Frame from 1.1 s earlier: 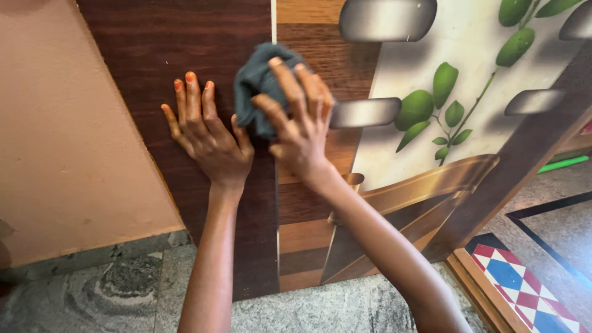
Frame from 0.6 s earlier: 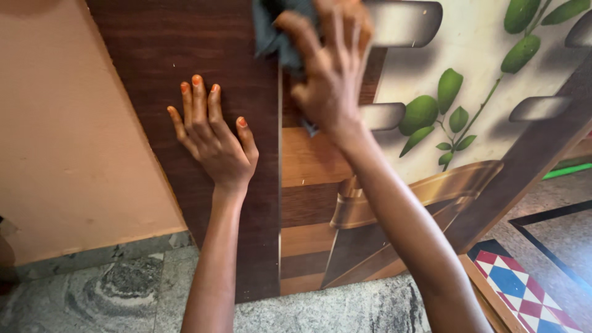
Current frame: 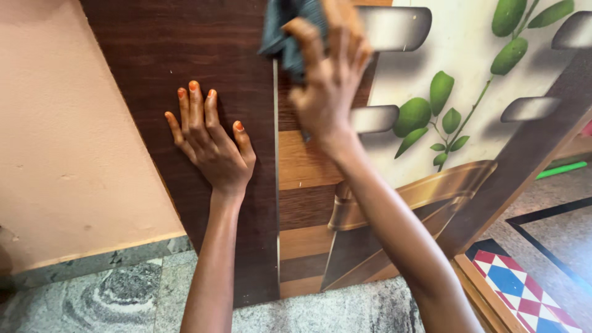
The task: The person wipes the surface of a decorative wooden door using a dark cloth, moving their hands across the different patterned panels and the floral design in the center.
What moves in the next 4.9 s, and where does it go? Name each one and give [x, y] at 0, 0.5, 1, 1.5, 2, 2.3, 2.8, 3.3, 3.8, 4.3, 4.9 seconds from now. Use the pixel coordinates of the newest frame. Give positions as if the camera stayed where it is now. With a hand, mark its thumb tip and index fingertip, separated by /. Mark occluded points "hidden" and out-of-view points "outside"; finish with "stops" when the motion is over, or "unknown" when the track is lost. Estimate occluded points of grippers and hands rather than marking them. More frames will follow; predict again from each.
dark grey cloth: [296, 37] [240, 73] [359, 37] [291, 74] [275, 41] [278, 65] [301, 93] [373, 54] [372, 92] stops
left hand: [234, 120]/[211, 92] [237, 120]/[211, 97] [233, 120]/[209, 92] [234, 119]/[210, 92] [235, 119]/[211, 92] [234, 119]/[210, 91] [234, 118]/[209, 90] [231, 117]/[208, 90] [228, 116]/[206, 88] [226, 116]/[206, 87] [223, 114]/[203, 85]
right hand: [311, 70]/[297, 27] [236, 105]/[227, 78] [354, 64]/[353, 21] [279, 101]/[282, 81] [277, 73]/[266, 40] [268, 99]/[268, 76] [300, 113]/[295, 100] [367, 75]/[365, 55] [358, 110]/[364, 95] stops

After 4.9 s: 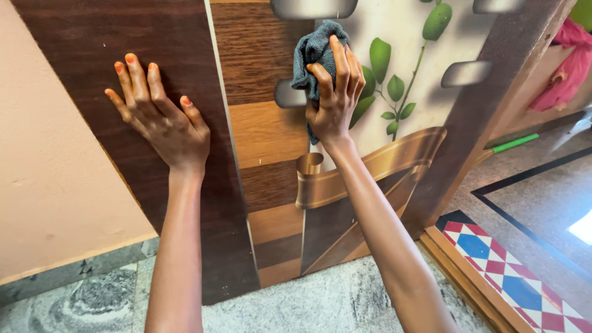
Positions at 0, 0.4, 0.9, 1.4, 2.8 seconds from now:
dark grey cloth: [319, 63] [322, 66] [325, 73] [328, 86] [382, 72]
left hand: [177, 94]/[152, 65] [180, 92]/[155, 63] [184, 92]/[154, 61] [184, 99]/[166, 69] [182, 99]/[166, 73]
right hand: [312, 84]/[312, 65] [312, 87]/[313, 68] [317, 96]/[316, 73] [329, 111]/[320, 83] [354, 91]/[368, 72]

